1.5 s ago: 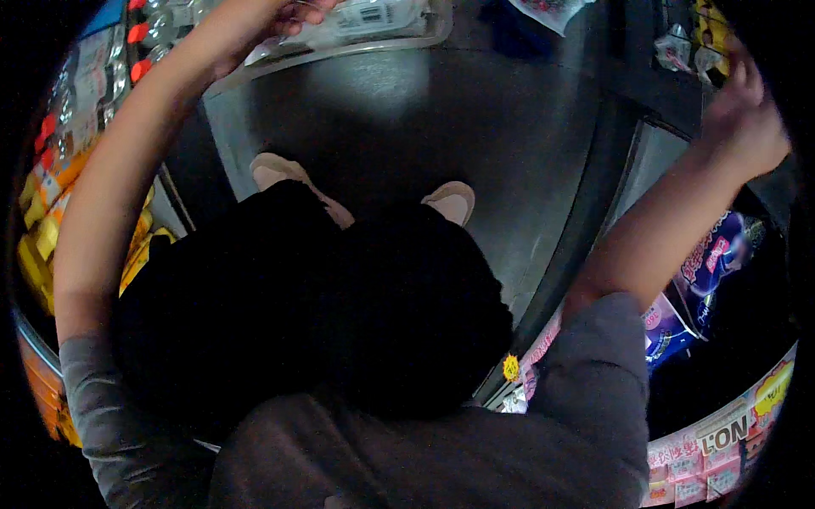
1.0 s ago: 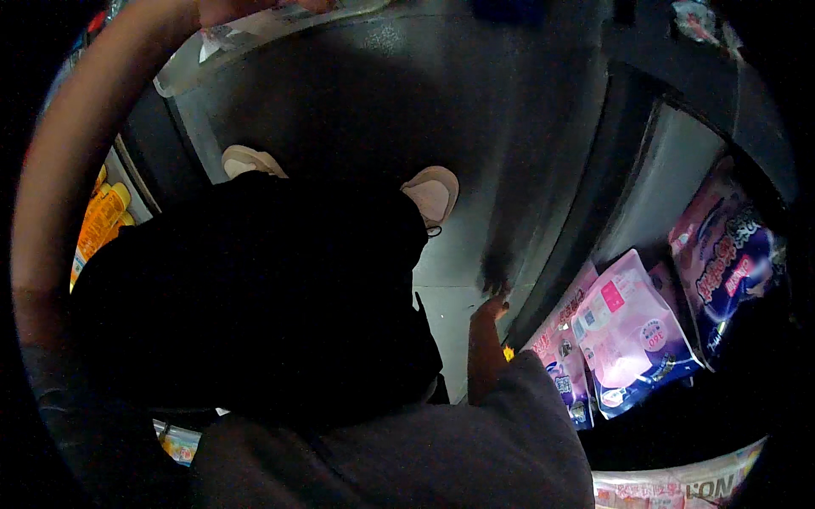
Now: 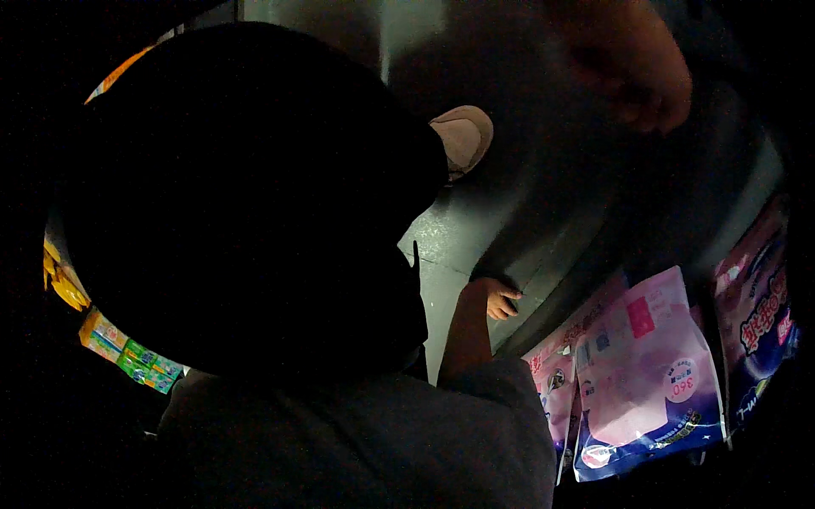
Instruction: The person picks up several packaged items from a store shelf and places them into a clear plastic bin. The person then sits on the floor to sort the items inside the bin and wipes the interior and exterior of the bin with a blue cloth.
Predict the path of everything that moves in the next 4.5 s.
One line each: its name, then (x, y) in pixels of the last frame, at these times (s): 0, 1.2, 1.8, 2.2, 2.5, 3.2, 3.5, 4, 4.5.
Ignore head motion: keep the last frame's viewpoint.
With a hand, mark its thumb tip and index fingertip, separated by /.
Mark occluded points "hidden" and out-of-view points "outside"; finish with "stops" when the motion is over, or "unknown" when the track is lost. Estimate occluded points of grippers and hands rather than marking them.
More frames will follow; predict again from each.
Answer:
left hand: (570, 35)/(553, 54) (268, 103)/(307, 111) (222, 211)/(251, 213) (190, 275)/(208, 265) (186, 323)/(205, 307) (242, 111)/(266, 102) (234, 48)/(256, 34) outside (331, 29)/(342, 18)
right hand: (519, 271)/(524, 289) (533, 291)/(536, 302) (535, 286)/(536, 294) (533, 289)/(532, 294) (539, 282)/(538, 287) (526, 273)/(533, 275) (565, 242)/(580, 229) outside outside

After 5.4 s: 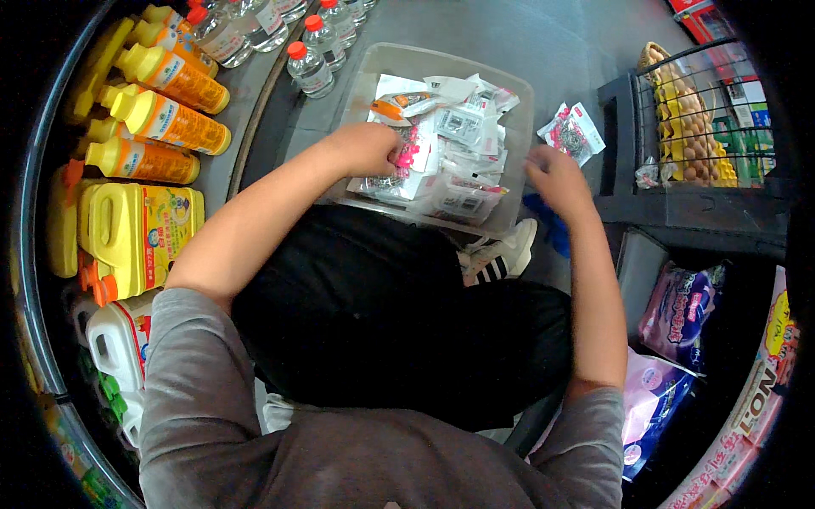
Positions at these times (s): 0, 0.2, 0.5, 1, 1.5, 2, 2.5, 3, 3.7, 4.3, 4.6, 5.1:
bunch of steel scourer packets: hidden hidden (431, 173) (440, 168) (489, 132) (471, 174) (467, 176) (464, 166) (462, 167) (459, 166) (458, 145) (467, 131)
left hand: (391, 174)/(385, 164) (389, 170)/(391, 156) (410, 169)/(414, 152) (412, 147)/(412, 139) (398, 86)/(403, 89) (407, 188)/(392, 175) (439, 174)/(428, 161) (459, 165)/(444, 145) (458, 184)/(435, 149) (453, 178)/(439, 140) (454, 163)/(435, 130) (452, 144)/(426, 111)
right hand: (530, 168)/(534, 160) (487, 155)/(491, 151) (446, 187)/(453, 177) (475, 165)/(482, 162) (559, 134)/(557, 136) (537, 142)/(535, 151) (536, 147)/(534, 148) (487, 136)/(479, 136) (480, 179)/(492, 186) (458, 159)/(483, 158) (473, 137)/(497, 123) (476, 139)/(475, 126)

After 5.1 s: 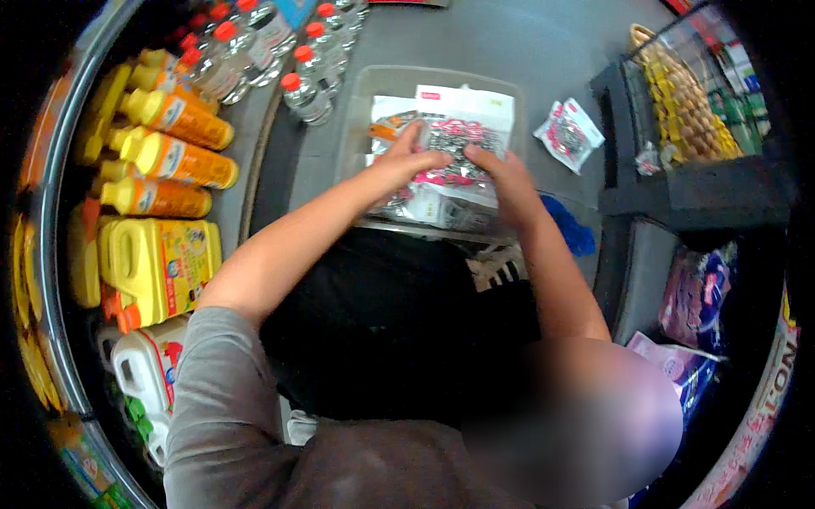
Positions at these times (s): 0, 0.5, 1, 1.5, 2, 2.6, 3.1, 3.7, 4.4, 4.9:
blue cloth: (569, 227) (569, 227) (569, 227) (569, 227) (567, 217) (662, 235) (657, 244) (651, 255) stops
bunch of steel scourer packets: (458, 143) (567, 115) (588, 151) (570, 158) (543, 177) stops
bunch of steel scourer packets: hidden hidden hidden hidden hidden hidden (413, 196) (408, 191) (400, 153) (411, 137)
left hand: (447, 156)/(421, 127) (539, 125)/(514, 93) (562, 166)/(543, 140) (552, 170)/(540, 127) (408, 192)/(421, 175) (415, 194)/(429, 183) (403, 192)/(408, 176) (396, 203)/(415, 151) (426, 137)/(426, 132) (428, 116)/(431, 119)
right hand: (469, 149)/(469, 136) (562, 121)/(558, 112) (575, 157)/(574, 157) (546, 167)/(558, 165) (565, 227)/(570, 216) (668, 251)/(671, 246) (623, 225)/(637, 208) (481, 206)/(483, 192) (512, 151)/(521, 141) (449, 186)/(452, 166)

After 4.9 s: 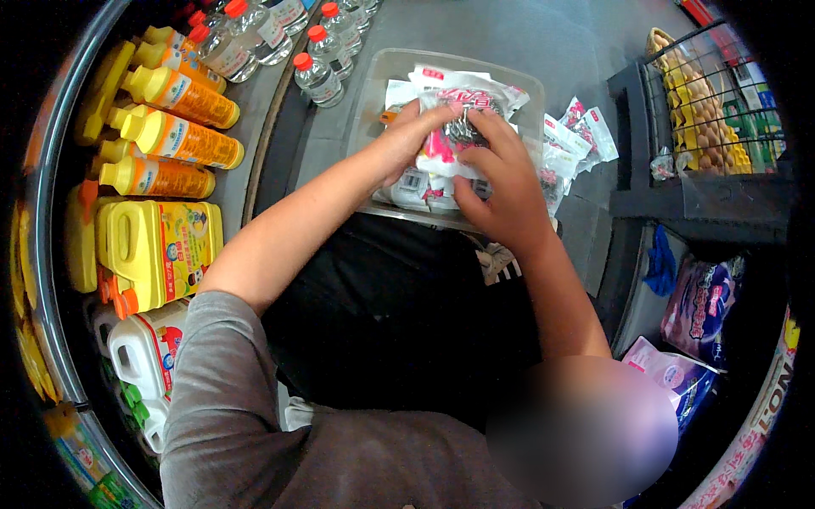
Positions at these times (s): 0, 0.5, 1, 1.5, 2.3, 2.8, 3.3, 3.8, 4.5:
bunch of steel scourer packets: (456, 123) (504, 152) (607, 148) (583, 160) (568, 165) (574, 173) stops
bunch of steel scourer packets: hidden hidden hidden hidden (429, 169) (440, 170) (445, 165) (467, 137) (456, 173)
left hand: (447, 104)/(449, 107) (474, 142)/(476, 129) (576, 132)/(558, 118) (553, 121)/(550, 111) (404, 174)/(414, 138) (416, 167)/(415, 141) (424, 151)/(421, 143) (432, 137)/(421, 126) (464, 135)/(478, 116)
right hand: (466, 177)/(470, 157) (499, 146)/(518, 129) (599, 142)/(592, 143) (586, 160)/(586, 163) (588, 146)/(592, 146) (468, 184)/(479, 166) (480, 154)/(483, 155) (523, 112)/(525, 112) (492, 119)/(491, 113)

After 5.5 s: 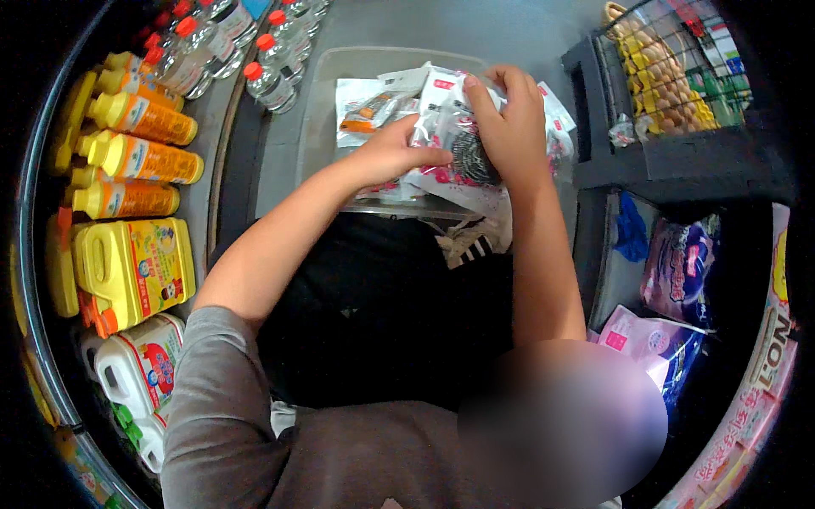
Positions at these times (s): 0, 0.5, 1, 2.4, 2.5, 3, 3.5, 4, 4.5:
bunch of steel scourer packets: (461, 143) (563, 141) (539, 128) (502, 133) stops
bunch of steel scourer packets: hidden hidden hidden (436, 145) (435, 146) (436, 146) (437, 146) (439, 136) (484, 105)
left hand: (449, 158)/(448, 135) (529, 148)/(513, 134) (523, 141)/(503, 117) (418, 166)/(430, 135) (419, 164)/(431, 136) (420, 154)/(439, 137) (421, 172)/(435, 130) (432, 165)/(444, 119) (461, 162)/(477, 90)
right hand: (471, 84)/(494, 72) (556, 129)/(566, 133) (523, 137)/(535, 128) (448, 158)/(464, 134) (446, 160)/(460, 140) (446, 162)/(462, 143) (444, 158)/(462, 146) (449, 132)/(456, 134) (512, 91)/(506, 96)

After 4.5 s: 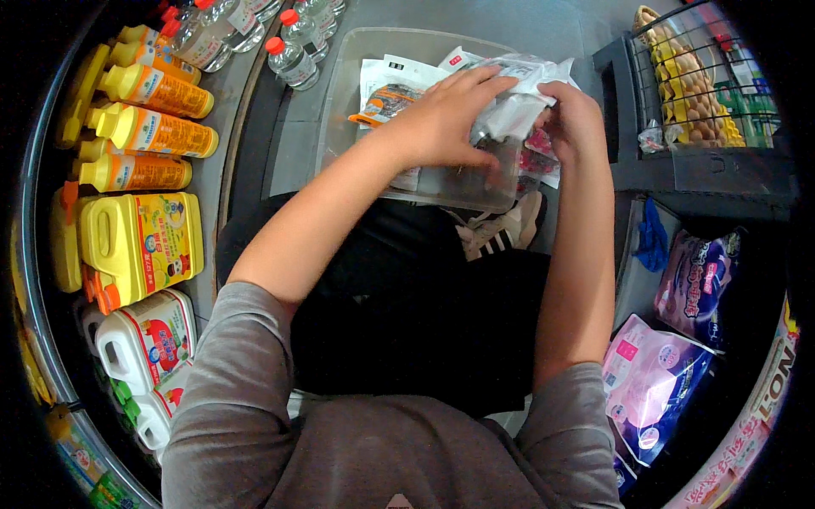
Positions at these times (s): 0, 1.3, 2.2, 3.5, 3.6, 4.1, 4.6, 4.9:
bunch of steel scourer packets: (516, 95) (458, 106) (450, 107) (599, 163) (594, 162) stops
left hand: (488, 152)/(511, 79) (457, 76)/(457, 77) (420, 53)/(430, 57) (572, 176)/(576, 172) (528, 144)/(534, 144) (405, 108)/(384, 87) (393, 158)/(388, 153) (408, 154)/(384, 129)
right hand: (546, 83)/(539, 89) (543, 69)/(534, 92) (454, 107)/(478, 80) (620, 157)/(607, 151) (614, 150)/(599, 146) (467, 117)/(484, 103) (456, 130)/(482, 127) (450, 139)/(480, 128)

